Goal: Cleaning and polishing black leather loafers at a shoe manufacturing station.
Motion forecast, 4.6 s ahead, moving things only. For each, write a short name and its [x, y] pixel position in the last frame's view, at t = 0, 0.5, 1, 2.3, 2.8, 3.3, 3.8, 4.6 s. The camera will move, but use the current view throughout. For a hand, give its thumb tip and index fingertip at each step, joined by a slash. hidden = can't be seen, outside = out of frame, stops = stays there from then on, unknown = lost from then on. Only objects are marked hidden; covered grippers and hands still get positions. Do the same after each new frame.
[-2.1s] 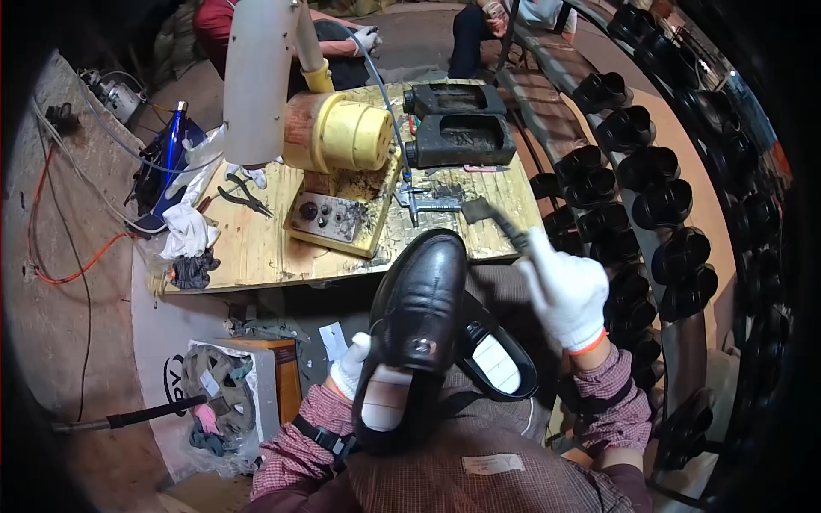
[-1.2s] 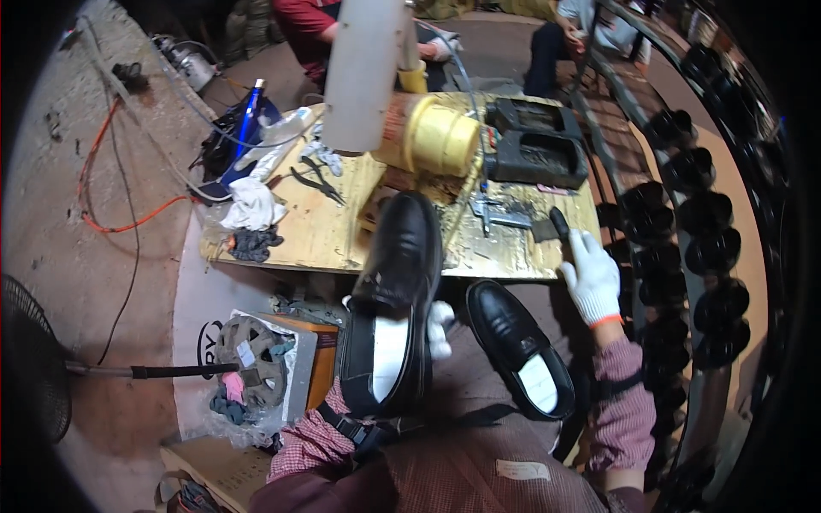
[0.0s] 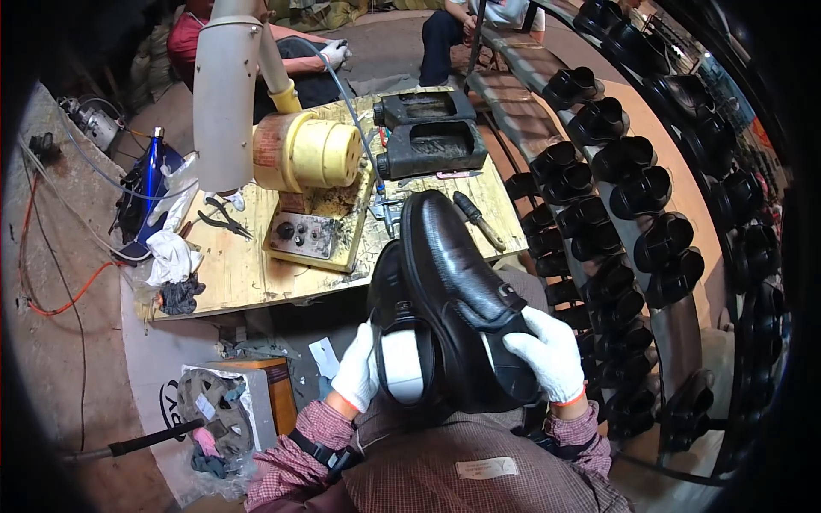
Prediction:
black leather loafer: [464, 301] [403, 310] [404, 320] [404, 320] [404, 320] [404, 320] [404, 320] [453, 309]
black leather loafer: [400, 327] [297, 338] [244, 262] [244, 297] [219, 261] [220, 274] [199, 256] [322, 356]
left hand: [364, 323]/[389, 318] [275, 352]/[364, 322] [247, 284]/[299, 255] [233, 319]/[308, 282] [239, 278]/[274, 252] [232, 278]/[277, 244] [196, 261]/[226, 229] [312, 337]/[369, 330]
right hand: [510, 341]/[508, 314] [420, 366]/[408, 322] [512, 348]/[513, 313] [506, 338]/[505, 303] [500, 331]/[504, 297] [490, 235]/[489, 202] [483, 250]/[494, 216] [489, 330]/[495, 285]

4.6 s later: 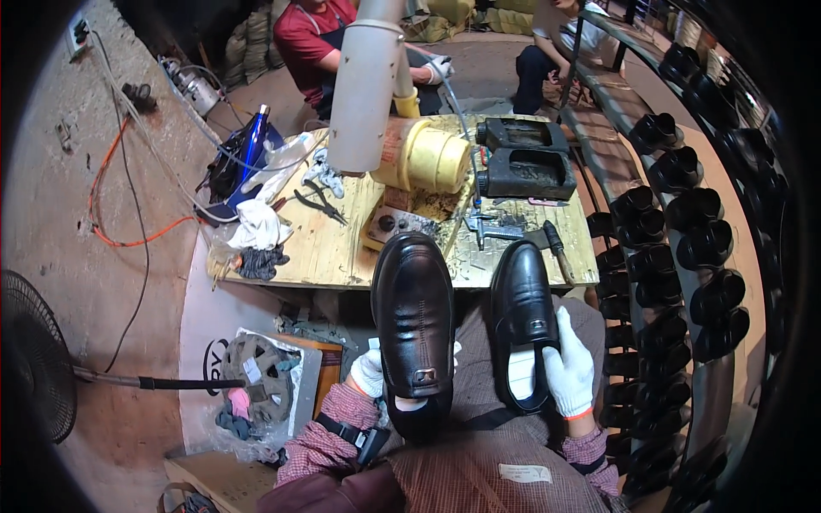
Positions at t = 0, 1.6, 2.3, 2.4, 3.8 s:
black leather loafer: [523, 323] [574, 347] [507, 336] [508, 337] [681, 402]
black leather loafer: [413, 331] [486, 325] hidden hidden [701, 421]
left hand: [390, 322]/[443, 328] [464, 309]/[493, 326] [472, 335]/[489, 334] [461, 339]/[478, 338] [463, 299]/[482, 307]
right hand: [550, 349]/[564, 308] [578, 367]/[578, 348] [519, 373]/[543, 344] [520, 374]/[543, 346] [681, 425]/[691, 410]

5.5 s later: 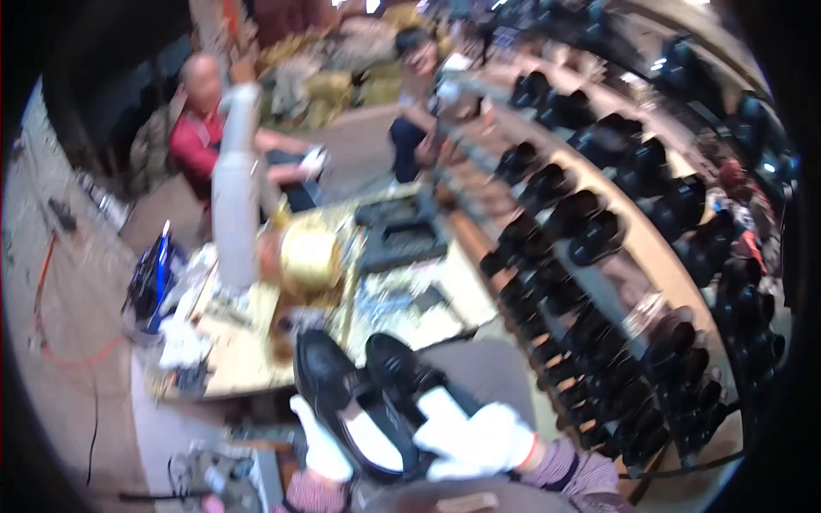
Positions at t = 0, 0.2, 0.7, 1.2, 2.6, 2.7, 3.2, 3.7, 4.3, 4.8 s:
black leather loafer: [351, 404] [310, 389] [270, 344] [263, 357] [300, 370] [297, 359] [280, 322] [295, 365] [375, 423] [371, 420]
black leather loafer: [417, 385] [447, 403] [440, 412] [433, 404] [432, 404] [433, 403] [448, 397] stops
shoe polish brush: [444, 304] [444, 304] [444, 304] [444, 304] [444, 304] [444, 304] [444, 304] [448, 297] [399, 388] [396, 373]
left hand: [297, 393]/[349, 369] [252, 400]/[304, 369] [223, 352]/[266, 323] [219, 371]/[276, 333] [247, 384]/[294, 350] [245, 375]/[282, 337] [236, 343]/[258, 302] [249, 372]/[286, 343] [340, 414]/[374, 415] [340, 411]/[372, 409]
right hand: [442, 463]/[433, 436] [463, 449]/[458, 425] [491, 422]/[494, 392] [499, 405]/[502, 375] [467, 420]/[467, 382] [468, 420]/[468, 382] [499, 375]/[496, 341] [462, 309]/[457, 280] [434, 388]/[419, 350] [435, 367]/[423, 343]

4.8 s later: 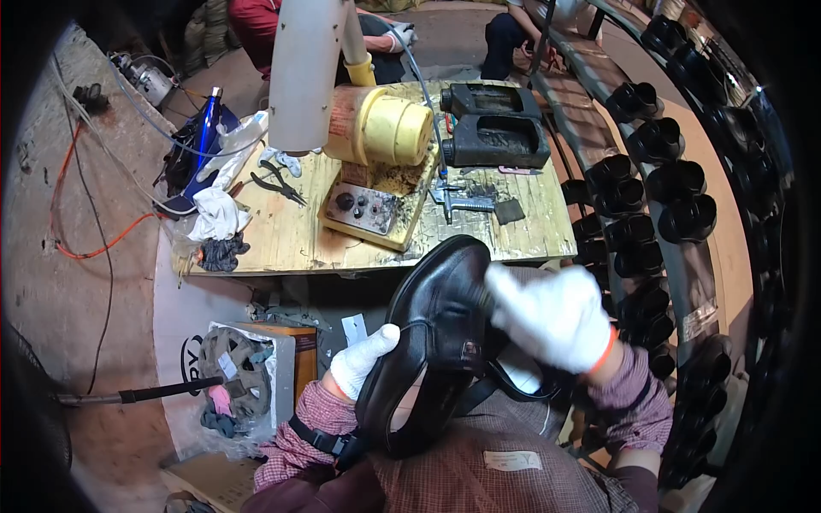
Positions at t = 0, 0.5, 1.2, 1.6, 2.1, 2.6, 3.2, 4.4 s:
black leather loafer: [426, 344] [423, 318] [434, 344] [435, 324] [436, 337] [393, 312] [547, 323] [477, 307]
black leather loafer: [520, 372] [520, 372] [520, 372] [520, 372] [520, 372] [520, 372] [468, 318] [331, 217]
shoe polish brush: [480, 299] [555, 173] [513, 99] [547, 133] [472, 312] [545, 219] stops
left hand: [392, 324]/[427, 327] [357, 302]/[431, 300] [398, 309]/[418, 324] [391, 289]/[431, 293] [399, 314]/[441, 316] [393, 309]/[432, 309] [434, 297]/[469, 309] [300, 236]/[357, 219]
right hand: [517, 300]/[515, 268] [564, 191]/[566, 173] [534, 117]/[520, 102] [571, 153]/[556, 132] [521, 298]/[504, 277] [533, 306]/[544, 254] [578, 367]/[575, 335] [575, 304]/[587, 265]

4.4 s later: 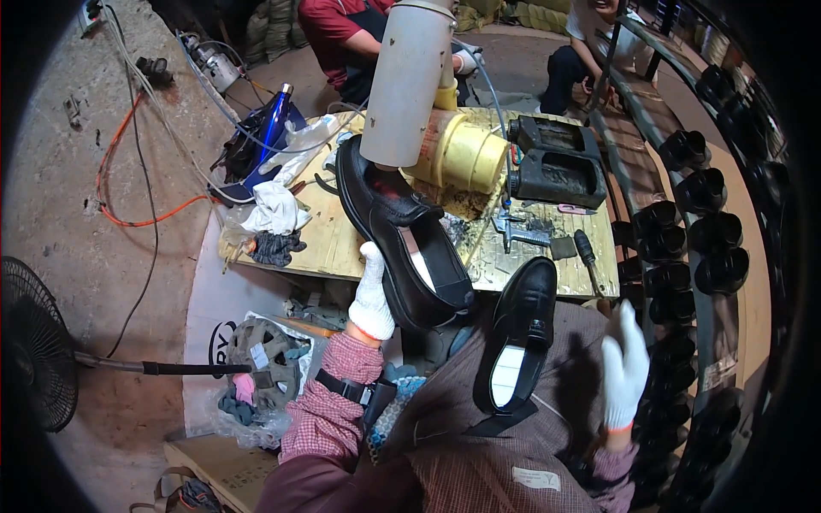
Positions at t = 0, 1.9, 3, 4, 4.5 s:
black leather loafer: [403, 233] [415, 315] [468, 350] [390, 294] [369, 262]
shoe polish brush: [589, 262] [615, 318] [595, 266] [577, 253] [577, 253]
left hand: [362, 246]/[416, 237] [360, 314]/[422, 322] [452, 357]/[487, 371] [389, 297]/[437, 306] [362, 271]/[407, 263]
right hand: [610, 341]/[625, 306] [612, 343]/[606, 331] [592, 297]/[593, 290] [580, 289]/[598, 260] [537, 369]/[537, 348]

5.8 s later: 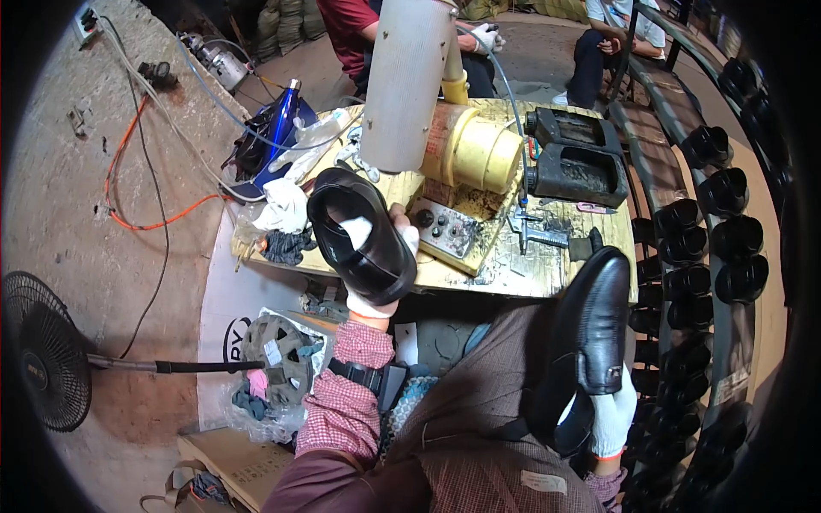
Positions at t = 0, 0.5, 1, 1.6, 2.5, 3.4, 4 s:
black leather loafer: [584, 349] [580, 364] [532, 350] [724, 394] [766, 363] hidden hidden
black leather loafer: [362, 237] [394, 253] [567, 339] hidden hidden hidden hidden
left hand: [389, 229]/[395, 207] [370, 254]/[398, 244] [478, 348]/[490, 318] [528, 366]/[538, 336] [521, 341]/[517, 373] [516, 345]/[514, 336] [519, 343]/[509, 334]
right hand: [599, 378]/[608, 353] [595, 388]/[605, 364] [536, 389]/[545, 348] [701, 395]/[724, 368] [736, 348]/[748, 346] [715, 317]/[715, 315] [708, 346]/[711, 346]

